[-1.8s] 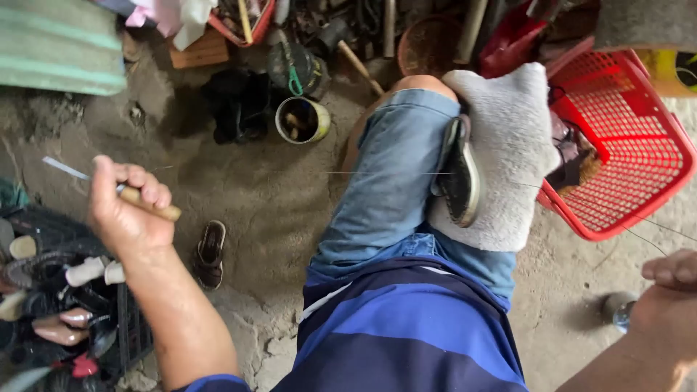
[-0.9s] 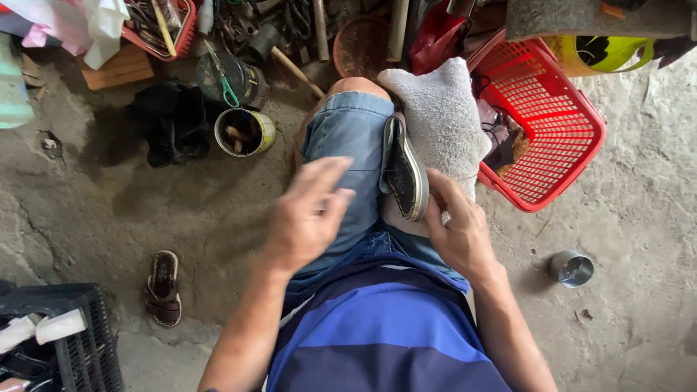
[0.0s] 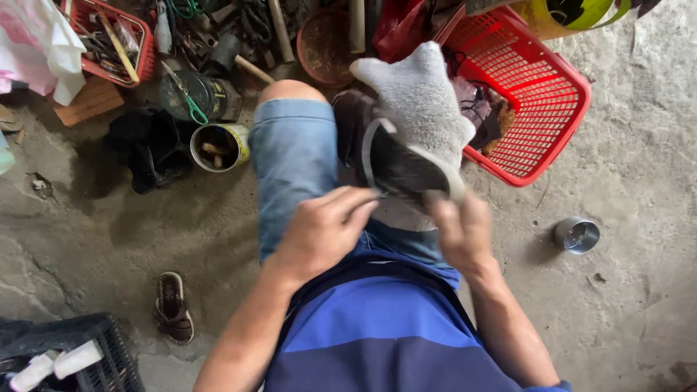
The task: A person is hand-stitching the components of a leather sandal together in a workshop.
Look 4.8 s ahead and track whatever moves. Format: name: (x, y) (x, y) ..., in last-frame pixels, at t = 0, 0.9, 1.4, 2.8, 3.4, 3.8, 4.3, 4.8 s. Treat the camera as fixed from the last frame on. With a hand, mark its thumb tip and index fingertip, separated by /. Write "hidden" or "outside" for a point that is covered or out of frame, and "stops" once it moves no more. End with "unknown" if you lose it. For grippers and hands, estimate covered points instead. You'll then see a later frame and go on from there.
brown leather strap sandal: (394, 156) (415, 142) (410, 149) (411, 154) (399, 149) (394, 147) (389, 153) (365, 167)
wooden-handled stitching awl: (370, 197) (60, 291) (77, 284) (131, 219) (432, 198) (432, 189) (418, 195) (369, 200)
thin dark stitching thread: hidden (323, 195) (283, 207) (412, 179) stops
left hand: (376, 197)/(384, 195) (82, 247)/(82, 248) (96, 241)/(99, 245) (152, 231)/(140, 210) (407, 221)/(429, 195) (405, 213)/(428, 189) (380, 221)/(414, 195) (338, 225)/(366, 199)
right hand: (434, 192)/(432, 188) (490, 171)/(479, 198) (489, 176)/(478, 207) (481, 190)/(456, 195) (451, 196)/(443, 218) (448, 194)/(444, 216) (424, 213)/(426, 212) (377, 216)/(397, 217)

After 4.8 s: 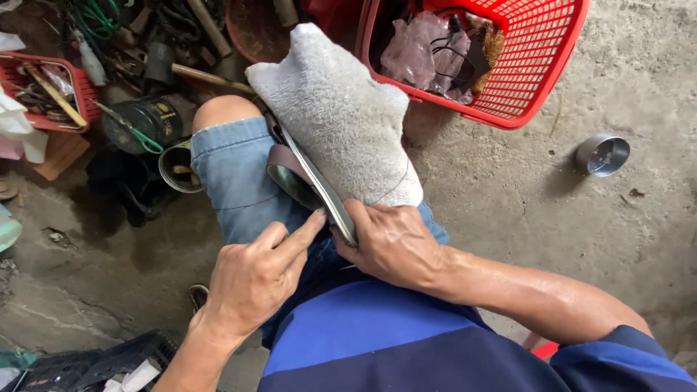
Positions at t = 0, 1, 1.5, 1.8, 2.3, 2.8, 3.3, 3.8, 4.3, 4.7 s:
brown leather strap sandal: (308, 180) (300, 186) (300, 186) (300, 186) (300, 186) (300, 186) (306, 186) (324, 149) stops
wooden-handled stitching awl: (326, 211) (310, 211) (314, 199) hidden hidden hidden (254, 255) (315, 210) (358, 220) (331, 210)
thin dark stitching thread: (396, 183) (401, 168) (404, 158) (389, 147) (391, 153) (333, 173) (275, 194) (217, 214) (224, 213) (230, 212)
left hand: (300, 245)/(320, 213) (292, 228)/(302, 216) (286, 202)/(290, 193) (289, 208)/(289, 189) (283, 210)/(260, 209) (307, 242)/(273, 239) (279, 235)/(279, 246) (319, 205)/(326, 201) (352, 207)/(349, 215) (327, 199)/(332, 199)
right hand: (338, 226)/(358, 224) (382, 183)/(370, 166) (343, 218)/(334, 208) (329, 211)/(316, 189) (323, 205)/(310, 186) (387, 264)/(363, 255) (328, 246)/(333, 183) (388, 185)/(406, 201) (383, 186)/(399, 200) (388, 185)/(398, 198)

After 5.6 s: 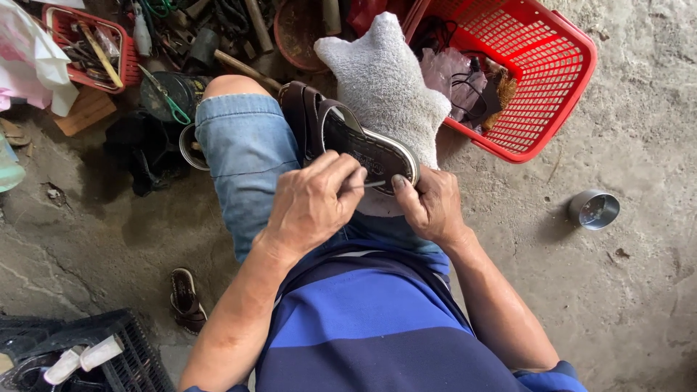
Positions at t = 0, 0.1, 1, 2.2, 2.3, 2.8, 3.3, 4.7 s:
brown leather strap sandal: (348, 137) (348, 137) (347, 132) (351, 139) (351, 137) (345, 135) (349, 152) (346, 139)
wooden-handled stitching awl: (367, 185) (365, 176) (345, 147) (361, 208) (369, 216) (379, 221) (371, 235) (384, 176)
left hand: (359, 172)/(354, 181) (359, 162)/(350, 175) (377, 162)/(377, 161) (361, 190)/(362, 168) (370, 196)/(379, 182) (373, 199)/(389, 170) (364, 206)/(380, 184) (361, 208)/(382, 184)
right hand: (401, 180)/(410, 197) (402, 178)/(410, 197) (404, 180)/(409, 196) (403, 188)/(414, 193) (403, 187)/(419, 186) (511, 141)/(498, 162) (389, 221)/(399, 184) (412, 177)/(413, 200)

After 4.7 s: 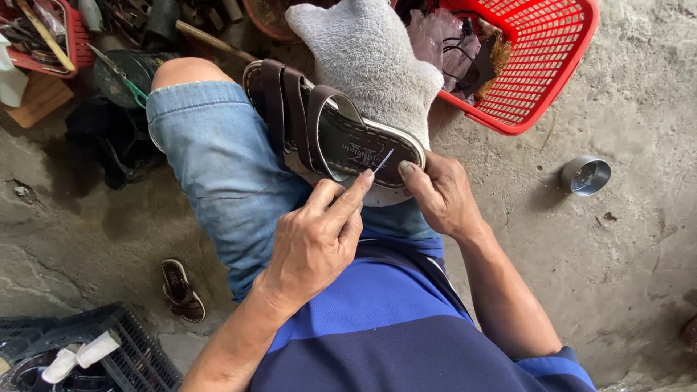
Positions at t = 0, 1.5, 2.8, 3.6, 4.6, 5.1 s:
brown leather strap sandal: (332, 127) (296, 161) (296, 161) (296, 161) (293, 158) (335, 147)
wooden-handled stitching awl: (377, 169) (281, 173) (215, 207) (254, 217) (237, 228) (257, 206)
thin dark stitching thread: hidden (374, 153) (317, 177) (266, 198) (280, 203) (312, 191)
left hand: (354, 205)/(375, 178) (263, 189)/(278, 168) (245, 205)/(210, 224) (273, 209)/(270, 226) (279, 220)/(258, 176) (327, 205)/(327, 232)
right hand: (406, 165)/(409, 189) (440, 124)/(434, 119) (344, 184)/(330, 157) (399, 296)/(421, 307) (303, 183)/(302, 176) (363, 187)/(379, 172)

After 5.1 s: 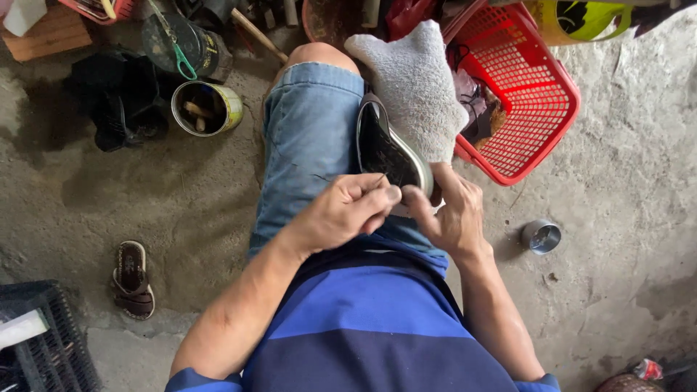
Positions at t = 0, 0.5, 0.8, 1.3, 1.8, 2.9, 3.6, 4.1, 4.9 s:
brown leather strap sandal: (390, 150) (387, 136) (374, 133) (374, 132) (376, 133) (396, 133) (395, 135) (385, 134) (382, 132)
wooden-handled stitching awl: (327, 181) (403, 186) (407, 187) (419, 186) (393, 216) (405, 222) (428, 227) (432, 214) (436, 171)
thin dark stitching thread: (383, 177) (345, 178) (327, 178) (330, 177) (461, 175) (436, 173) (516, 162) (362, 162) (362, 162)
left hand: (394, 193)/(389, 217) (403, 172)/(387, 180) (410, 168)/(408, 157) (413, 164)/(400, 176) (430, 215)/(425, 219) (422, 200)/(432, 189) (421, 203)/(451, 178) (426, 193)/(449, 172) (407, 198)/(433, 172)
right hand: (407, 190)/(421, 181) (438, 182)/(430, 197) (442, 180)/(431, 195) (439, 180)/(431, 196) (443, 179)/(434, 195) (464, 164)/(456, 174) (484, 212)/(482, 166) (435, 197)/(442, 193) (449, 177)/(452, 191)

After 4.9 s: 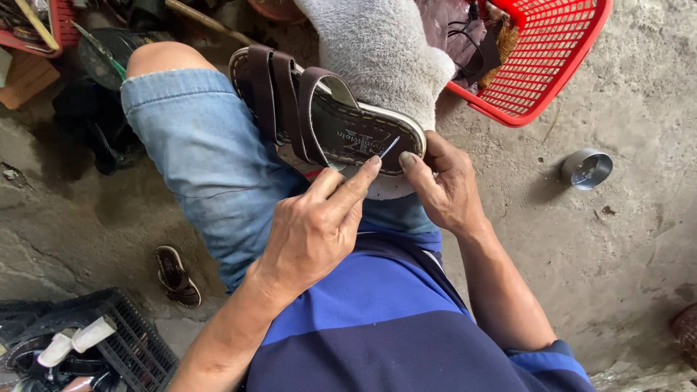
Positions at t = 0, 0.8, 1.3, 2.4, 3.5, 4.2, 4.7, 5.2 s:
brown leather strap sandal: (327, 113) (322, 122) (315, 143) (315, 143) (315, 143) (328, 138) (340, 114) (337, 115)
wooden-handled stitching awl: (382, 156) (349, 163) (328, 168) (298, 175) (224, 207) (247, 216) (328, 178) (361, 164)
thin dark stitching thread: (234, 192) hidden hidden (321, 162) (255, 197) (234, 215) hidden hidden
left hand: (356, 192)/(376, 160) (344, 191)/(369, 147) (305, 188)/(323, 159) (303, 191)/(298, 175) (267, 208)/(222, 217) (282, 208)/(266, 216) (335, 172)/(342, 168) (366, 162)/(367, 161)
right hand: (407, 155)/(415, 170) (376, 175)/(403, 181) (422, 155)/(402, 165) (337, 183)/(322, 168) (350, 199)/(330, 200) (327, 206)/(321, 144) (368, 184)/(390, 103) (373, 183)/(394, 105)

